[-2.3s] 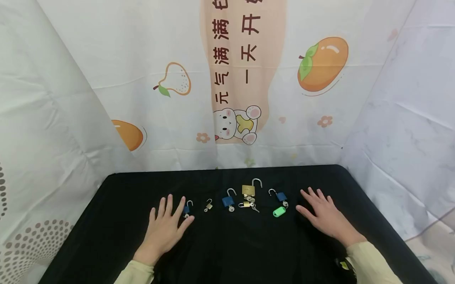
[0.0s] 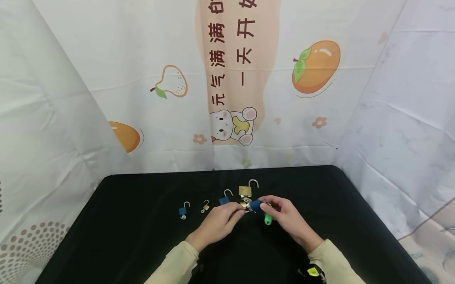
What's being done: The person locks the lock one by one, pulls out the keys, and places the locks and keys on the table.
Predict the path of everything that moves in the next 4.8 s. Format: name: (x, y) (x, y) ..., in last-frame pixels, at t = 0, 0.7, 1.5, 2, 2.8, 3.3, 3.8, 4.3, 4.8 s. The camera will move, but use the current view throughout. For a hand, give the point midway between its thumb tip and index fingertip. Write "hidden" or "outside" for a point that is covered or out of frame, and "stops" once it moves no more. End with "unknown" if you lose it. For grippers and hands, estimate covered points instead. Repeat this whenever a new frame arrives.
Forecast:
medium blue padlock: (255, 205) (245, 209) (237, 211) (233, 209) (208, 196) (207, 203) (215, 211) (216, 216) (217, 217)
key with green tag: (268, 219) (265, 224) (254, 234) (247, 233) (237, 236) (222, 244) (212, 241) stops
left hand: (248, 215) (241, 214) (238, 210) (235, 210) (209, 196) (209, 203) (216, 209) (218, 213) (222, 206)
right hand: (264, 204) (255, 209) (243, 224) (239, 220) (235, 231) (223, 235) (228, 217) (224, 217) (234, 193)

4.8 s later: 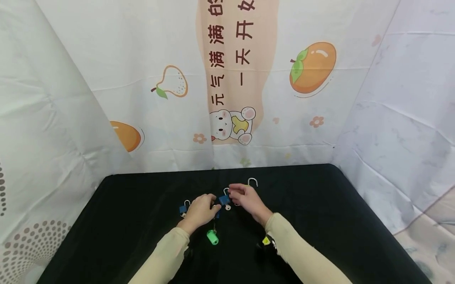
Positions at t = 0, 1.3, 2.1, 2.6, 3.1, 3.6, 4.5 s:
large blue padlock: (224, 200) (228, 205) (230, 197) (234, 198) (234, 198) (236, 201) (236, 197)
left hand: (222, 204) (234, 211) (233, 199) (238, 200) (237, 199) (237, 200) (241, 196)
right hand: (234, 191) (235, 188) (241, 184) (245, 188) (248, 190) (249, 191) (252, 184)

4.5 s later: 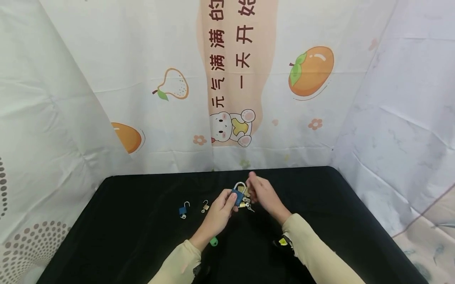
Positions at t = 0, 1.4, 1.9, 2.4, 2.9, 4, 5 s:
large blue padlock: (237, 196) (244, 190) (259, 179) (269, 188) (270, 190) (268, 200) (269, 204)
single silver key: hidden hidden (255, 204) (268, 220) (271, 219) stops
left hand: (241, 197) (250, 207) (261, 216) (272, 231) (275, 232) (274, 212) (248, 193)
right hand: (252, 185) (250, 186) (264, 177) (274, 187) (275, 189) (275, 197) (263, 181)

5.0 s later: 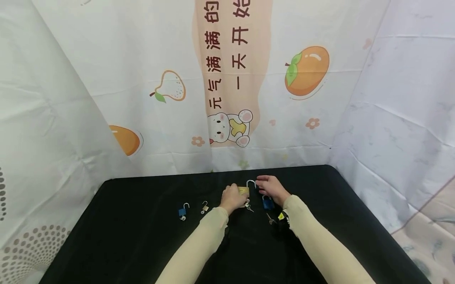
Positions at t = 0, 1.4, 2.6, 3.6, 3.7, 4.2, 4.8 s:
large brass padlock: (244, 191) (241, 198) (244, 208) (243, 207) (244, 206) (244, 207) (239, 203)
bunch of silver keys: (247, 205) (242, 211) (243, 224) (238, 224) (239, 223) (240, 224) (242, 219)
left hand: (247, 193) (247, 198) (250, 213) (247, 210) stops
right hand: (261, 181) (252, 177) (253, 190) (257, 193) (257, 193) (255, 194) (254, 185)

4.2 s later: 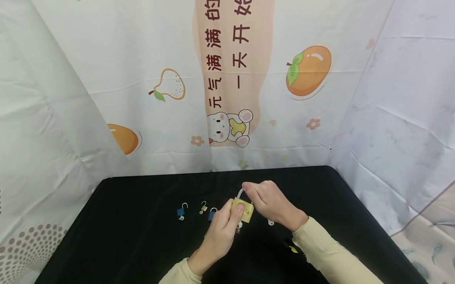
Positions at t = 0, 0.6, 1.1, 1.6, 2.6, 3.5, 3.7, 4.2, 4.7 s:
large brass padlock: (243, 209) (239, 205) (237, 203) (239, 205) (243, 197) (233, 196) (227, 200) (228, 202) (230, 203)
bunch of silver keys: (239, 226) (241, 221) (241, 219) (242, 221) (244, 222) (239, 236) stops
left hand: (248, 212) (245, 210) (243, 208) (242, 207) (250, 223) (242, 236) (240, 235) (233, 215) (232, 212)
right hand: (255, 196) (254, 186) (249, 202) (248, 204) (252, 193) (239, 195) (233, 199) (234, 200) (238, 202)

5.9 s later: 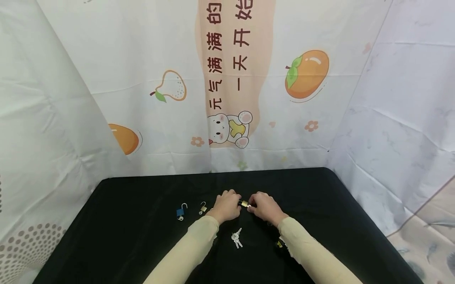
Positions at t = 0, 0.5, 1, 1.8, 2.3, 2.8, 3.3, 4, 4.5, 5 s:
small brass padlock: (245, 204) (245, 203) (249, 200) (248, 194) (247, 197) (245, 197) (245, 197) (246, 204) (246, 204) (235, 193)
small silver key: (250, 207) (252, 203) (254, 200) (252, 194) (252, 199) (251, 200) (250, 200) hidden hidden (257, 208)
right hand: (253, 209) (253, 207) (257, 200) (257, 194) (256, 196) (255, 198) (254, 199) (254, 208) (253, 209) (262, 213)

